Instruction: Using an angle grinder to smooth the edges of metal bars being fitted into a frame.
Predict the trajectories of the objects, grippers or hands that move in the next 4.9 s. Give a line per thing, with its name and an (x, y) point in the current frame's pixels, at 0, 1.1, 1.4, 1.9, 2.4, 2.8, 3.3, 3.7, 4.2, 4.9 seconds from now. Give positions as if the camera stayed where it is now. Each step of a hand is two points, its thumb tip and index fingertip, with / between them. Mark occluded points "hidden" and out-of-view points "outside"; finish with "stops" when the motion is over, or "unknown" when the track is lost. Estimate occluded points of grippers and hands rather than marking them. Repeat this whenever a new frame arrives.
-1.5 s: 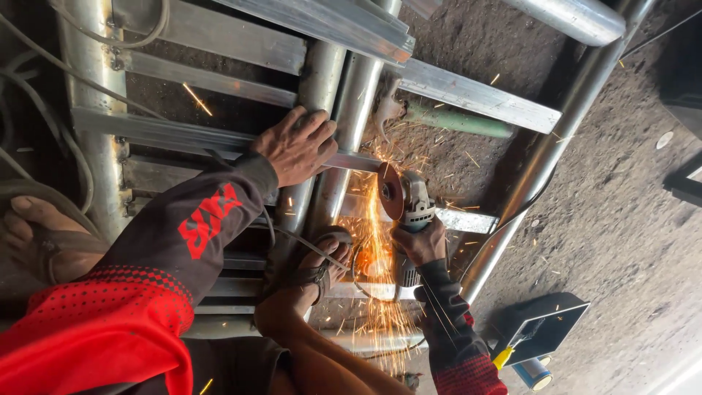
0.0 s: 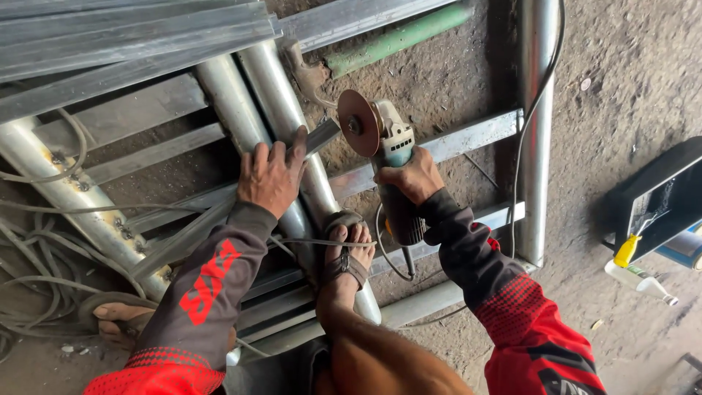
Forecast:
angle grinder: (392, 145) (397, 140) (396, 142) (397, 143) (419, 177) (409, 180) (408, 178) (409, 177) (399, 180) (431, 179)
rectangular metal bar: (234, 203) (236, 199) (237, 199) (236, 199) (201, 176) (197, 169) (195, 167) (195, 165) (195, 165) (199, 160)
left hand: (306, 157)/(302, 127) (314, 154)/(298, 143) (313, 153)/(299, 146) (313, 158)/(301, 144) (310, 159)/(303, 143) (313, 158)/(302, 144) (311, 158)/(301, 145) (313, 159)/(306, 143) (315, 158)/(307, 139) (309, 152)/(301, 123)
right hand: (368, 176)/(386, 167) (377, 172)/(390, 163) (381, 170)/(394, 164) (374, 170)/(392, 161) (398, 208)/(417, 196) (389, 208)/(408, 194) (390, 208)/(407, 191) (386, 205)/(405, 189) (379, 211)/(396, 198) (401, 204)/(422, 196)

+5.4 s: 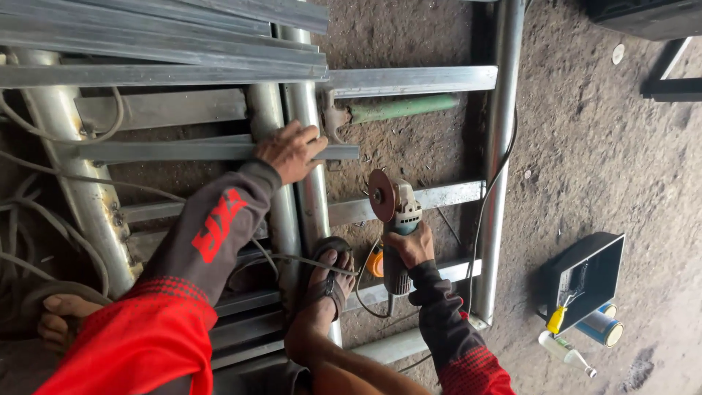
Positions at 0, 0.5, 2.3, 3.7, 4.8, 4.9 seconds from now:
angle grinder: (401, 212) (397, 196) (398, 183) stops
rectangular metal bar: (217, 153) (219, 160) (221, 159) (282, 202) stops
left hand: (320, 160)/(320, 142) (318, 157)/(318, 142) (323, 160)/(319, 145) (340, 181)/(342, 160) stops
right hand: (378, 236)/(396, 231) (379, 217)/(393, 209) (382, 209)/(394, 196) (381, 196)/(390, 195) (387, 202)/(396, 191) (380, 196)/(391, 193)

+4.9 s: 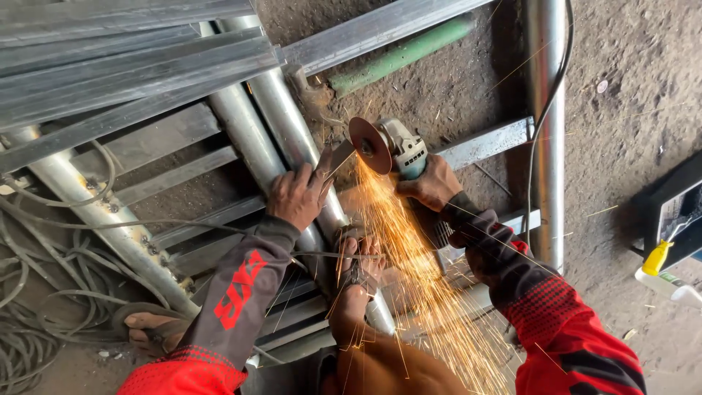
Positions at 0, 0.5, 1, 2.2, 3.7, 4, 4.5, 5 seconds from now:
angle grinder: (405, 155) (404, 152) (450, 196) (424, 204) (420, 203) (421, 201) (420, 203) (416, 206)
rectangular metal bar: (272, 221) (271, 223) (280, 203) (233, 203) stops
left hand: (333, 177)/(329, 150) (333, 178)/(331, 151) (312, 200)/(321, 164) (342, 187)/(328, 173) stops
right hand: (384, 182)/(402, 171) (393, 189)/(407, 168) (440, 228)/(443, 209) (411, 233)/(427, 216) (403, 232)/(421, 216) (402, 229)/(419, 215) stops

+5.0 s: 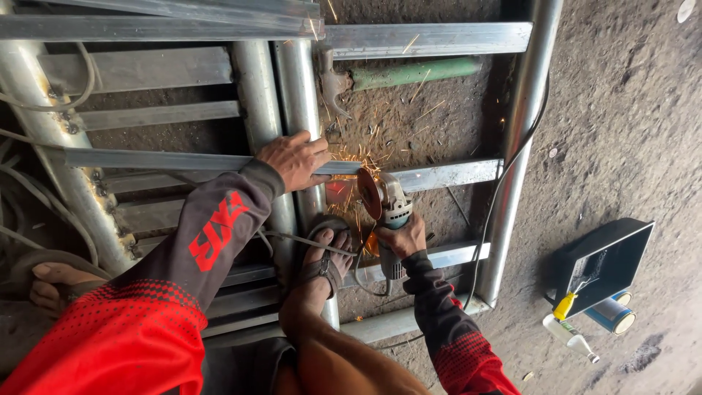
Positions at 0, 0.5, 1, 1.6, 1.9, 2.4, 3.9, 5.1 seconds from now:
angle grinder: (393, 206) (413, 208) (397, 199) (401, 190) (404, 190) (414, 200) (430, 240) (444, 243)
rectangular metal bar: (214, 162) (211, 160) (211, 159) (213, 162) (212, 159) (236, 163) (223, 59) (437, 42)
left hand: (328, 174)/(316, 159) (329, 172)/(315, 156) (330, 172)/(315, 153) (329, 171)/(316, 153) (328, 169)/(316, 151) (316, 167)/(315, 148) outside (359, 53)/(357, 34)
right hand: (373, 226)/(389, 218) (386, 224)/(403, 217) (373, 220)/(390, 210) (379, 210)/(398, 207) (381, 210)/(396, 201) (395, 229)/(414, 210) (411, 256)/(414, 247) (426, 261)/(425, 253)

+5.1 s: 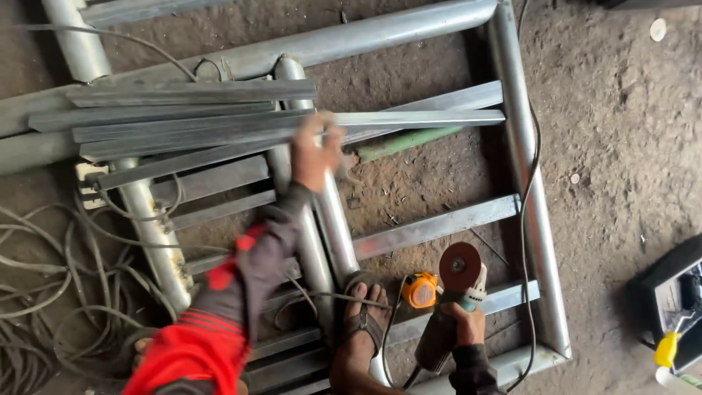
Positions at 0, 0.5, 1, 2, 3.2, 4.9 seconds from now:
angle grinder: (466, 289) (461, 273) (429, 253) (400, 230) (406, 224) (406, 217)
rectangular metal bar: (408, 118) (393, 133) stops
rectangular metal bar: (206, 157) (202, 172) (255, 240) (247, 241) (247, 239) (255, 243)
left hand: (337, 134)/(335, 123) (262, 175)/(270, 150) (320, 215)/(311, 202) (329, 214)/(325, 204) (298, 201)/(298, 204) (344, 222)/(332, 213)
right hand: (450, 309)/(450, 303) (430, 294)/(449, 286) (403, 275)/(422, 269) (382, 256)/(400, 249) (389, 251)/(402, 246) (387, 243)/(399, 235)

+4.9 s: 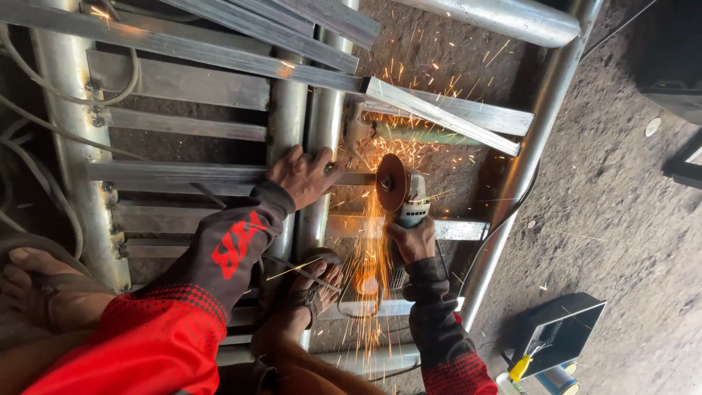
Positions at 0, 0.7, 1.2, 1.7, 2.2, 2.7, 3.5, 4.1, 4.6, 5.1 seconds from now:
angle grinder: (411, 204) (416, 217) (408, 218) (409, 214) (410, 214) (408, 213) (405, 214) (405, 217) (404, 221) (405, 212)
rectangular metal bar: (230, 174) (230, 189) (233, 192) (235, 198) (238, 198) stops
left hand: (334, 180)/(326, 165) (326, 185)/(324, 181) (300, 173)/(293, 166) (320, 193)/(311, 197) (328, 187)/(332, 179) stops
right hand: (383, 224)/(396, 218) (385, 231)/(405, 228) (376, 238)/(398, 232) (378, 230)/(400, 231) (388, 237)/(401, 230) (384, 236)/(394, 228) (380, 236)/(393, 233) (375, 238)/(389, 236) (376, 240)/(393, 234) (378, 231)/(391, 232)

